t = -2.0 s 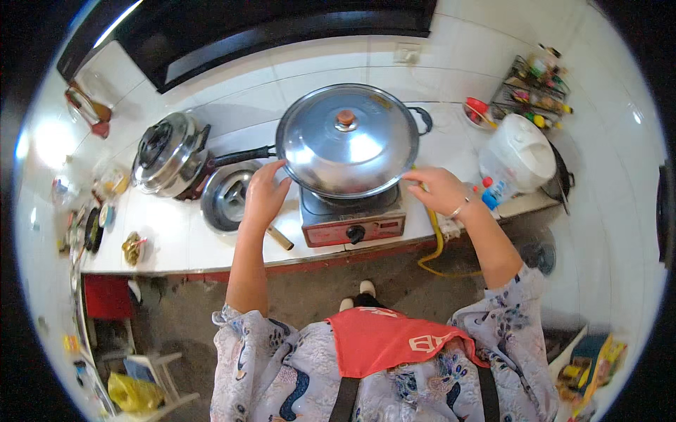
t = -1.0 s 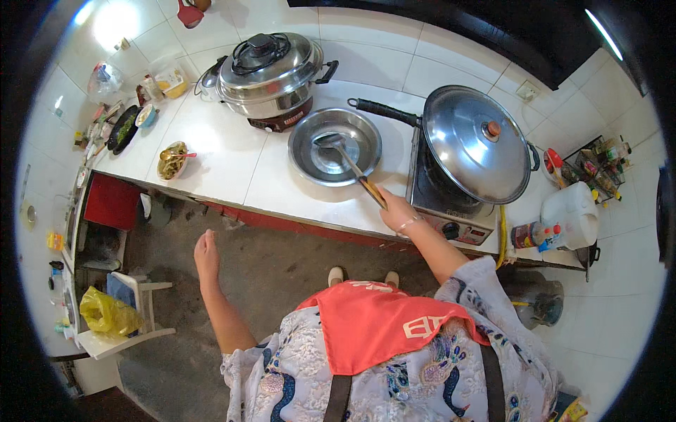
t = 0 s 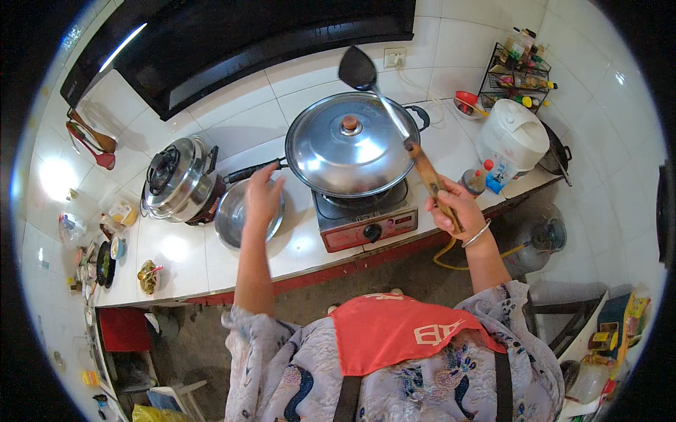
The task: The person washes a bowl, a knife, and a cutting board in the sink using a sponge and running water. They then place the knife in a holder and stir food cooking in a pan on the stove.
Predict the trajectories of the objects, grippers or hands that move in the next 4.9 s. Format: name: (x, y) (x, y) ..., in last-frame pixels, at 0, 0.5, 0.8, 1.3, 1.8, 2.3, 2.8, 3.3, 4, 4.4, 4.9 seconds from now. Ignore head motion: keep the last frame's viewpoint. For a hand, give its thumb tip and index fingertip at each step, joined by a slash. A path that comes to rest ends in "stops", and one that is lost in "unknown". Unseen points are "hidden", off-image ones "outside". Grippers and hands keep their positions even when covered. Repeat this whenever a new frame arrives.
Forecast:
metal spatula with wooden handle: (408, 141) (461, 128) (460, 130) (431, 126) (396, 126) (408, 145) (427, 139) (406, 126) (397, 171) (395, 154) (423, 145)
steel wok lid with brown knob: (352, 143) (353, 145) (348, 144) (189, 219) (221, 274) (257, 222) stops
chopped vegetable stew: hidden hidden hidden (351, 153) (351, 153) (351, 153) (351, 153) (351, 154) (334, 161) (335, 157) (342, 154)
left hand: (281, 180)/(273, 167) (356, 129)/(346, 124) (346, 126)/(338, 125) (158, 219)/(155, 221) (208, 268)/(204, 267) (250, 213)/(246, 213) (236, 185)/(227, 176) (259, 180)/(255, 169) (259, 177)/(256, 166) (260, 177)/(257, 166) (265, 174)/(260, 167)
right hand: (440, 194)/(427, 178) (485, 175)/(474, 167) (482, 175)/(470, 167) (461, 172)/(445, 163) (439, 169)/(421, 158) (454, 194)/(441, 181) (462, 176)/(453, 161) (439, 138)/(427, 135) (469, 191)/(445, 172) (440, 170)/(428, 157) (469, 134)/(473, 147)

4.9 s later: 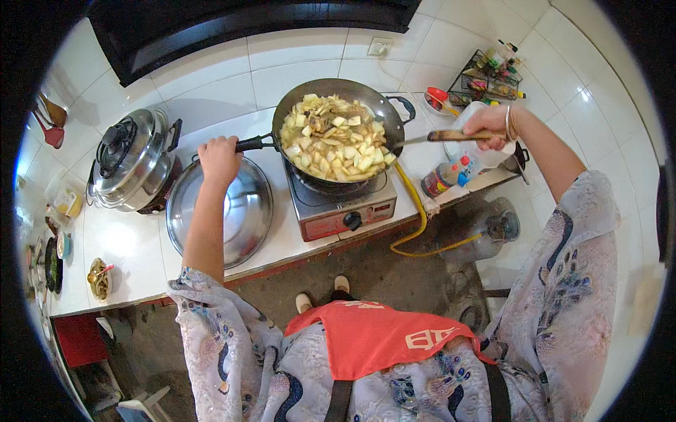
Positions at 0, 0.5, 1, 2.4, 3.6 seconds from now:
metal spatula with wooden handle: (428, 138) (381, 144) (403, 126) (378, 178) (392, 142)
right hand: (467, 134)/(467, 146) (411, 158)/(402, 161) (446, 139)/(434, 134) (396, 192)/(387, 182) (450, 163)/(424, 145)

